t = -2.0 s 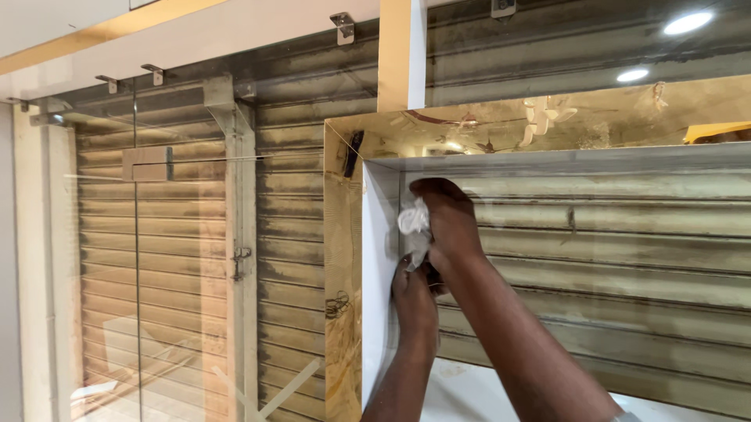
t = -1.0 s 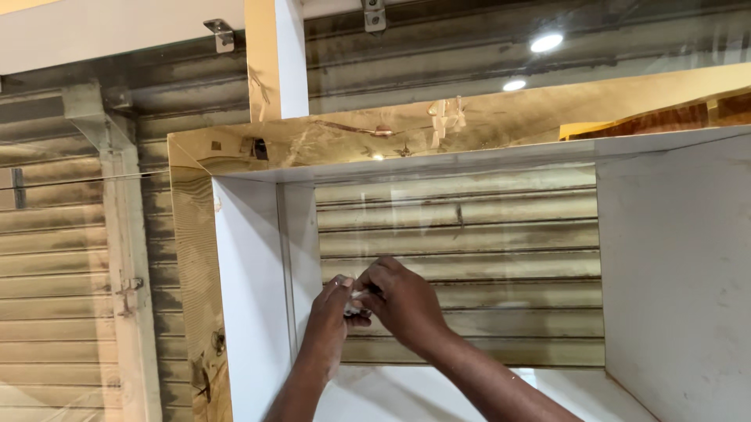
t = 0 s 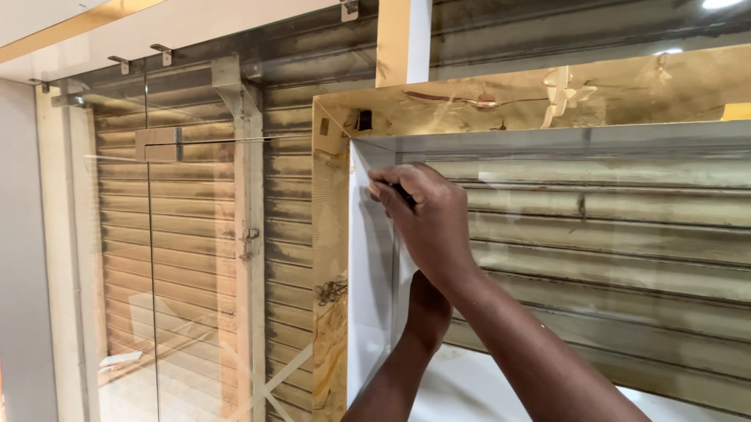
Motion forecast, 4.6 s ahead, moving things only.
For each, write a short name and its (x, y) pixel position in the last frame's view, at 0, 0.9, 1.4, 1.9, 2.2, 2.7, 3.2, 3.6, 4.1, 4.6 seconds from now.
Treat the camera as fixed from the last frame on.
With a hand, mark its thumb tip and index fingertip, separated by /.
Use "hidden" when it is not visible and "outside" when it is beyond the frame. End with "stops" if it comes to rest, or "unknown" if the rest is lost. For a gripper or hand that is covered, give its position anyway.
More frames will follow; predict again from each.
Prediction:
left hand: (455, 265)/(460, 260) (409, 248)/(421, 238) (406, 245)/(420, 228) (416, 246)/(425, 246) (415, 245)/(427, 228) (429, 245)/(436, 236) (417, 246)/(431, 237) (417, 246)/(435, 237) (407, 247)/(427, 248) (431, 239)/(440, 230)
right hand: (376, 190)/(377, 180) (373, 172)/(377, 164) (373, 167)/(377, 164) (376, 174)/(374, 164) (377, 162)/(380, 159) (385, 162)/(384, 154) (388, 156)/(384, 144) (377, 156)/(385, 154) (414, 168)/(411, 167) (458, 242)/(461, 236)

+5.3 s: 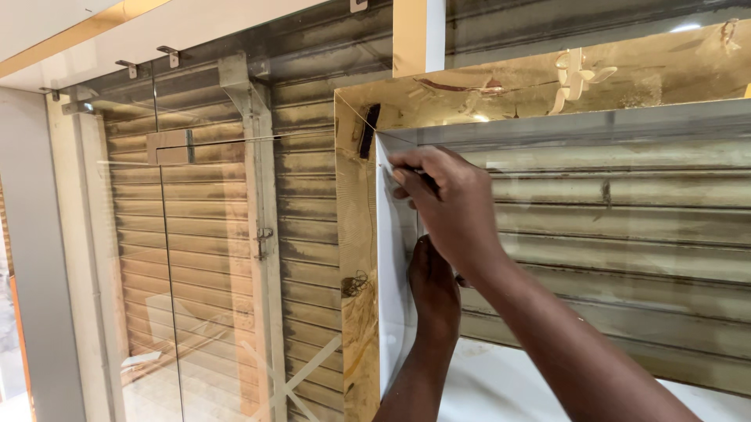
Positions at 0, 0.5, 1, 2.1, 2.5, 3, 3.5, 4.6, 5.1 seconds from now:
small crumpled white plastic packet: hidden hidden (487, 259) hidden hidden hidden hidden (647, 283) outside
left hand: (440, 238)/(454, 243) (456, 243)/(463, 237) (460, 247)/(462, 234) (447, 247)/(454, 234) (444, 246)/(451, 229) (437, 247)/(448, 233) (431, 249)/(431, 226) (635, 263)/(655, 262) outside
right hand: (398, 176)/(393, 166) (393, 170)/(390, 165) (390, 171)/(391, 164) (390, 175)/(391, 168) (396, 180)/(391, 170) (389, 175)/(389, 164) (399, 187)/(401, 173) (638, 290)/(630, 243) outside

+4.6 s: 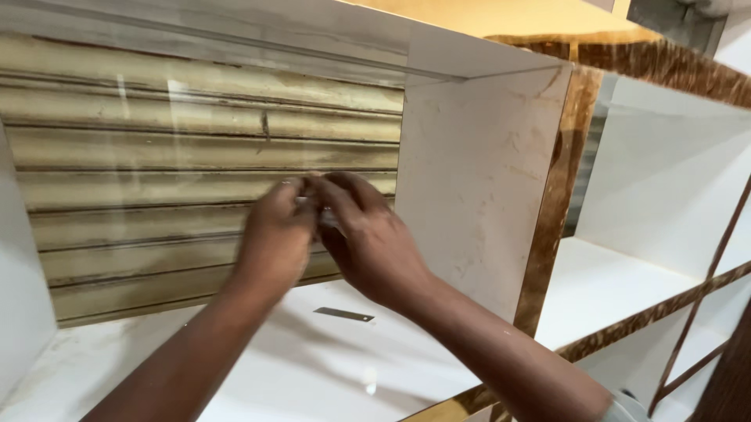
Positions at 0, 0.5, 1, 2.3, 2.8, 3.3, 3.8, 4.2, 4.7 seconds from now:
small crumpled white plastic packet: (326, 218) (408, 249) (401, 256) (405, 263) (403, 263) (403, 263) (407, 260) (406, 262) (411, 257)
left hand: (315, 199)/(327, 196) (375, 157)/(377, 164) (379, 95)/(380, 96) (381, 100)/(382, 108) (374, 106)/(374, 115) (381, 94)/(384, 101) (379, 100)/(382, 110) (379, 97)/(376, 108) (372, 99)/(374, 104)
right hand: (321, 226)/(314, 178) (428, 248)/(416, 224) (417, 248)/(403, 220) (415, 261)/(401, 222) (417, 262)/(403, 223) (415, 262)/(404, 221) (418, 255)/(410, 221) stops

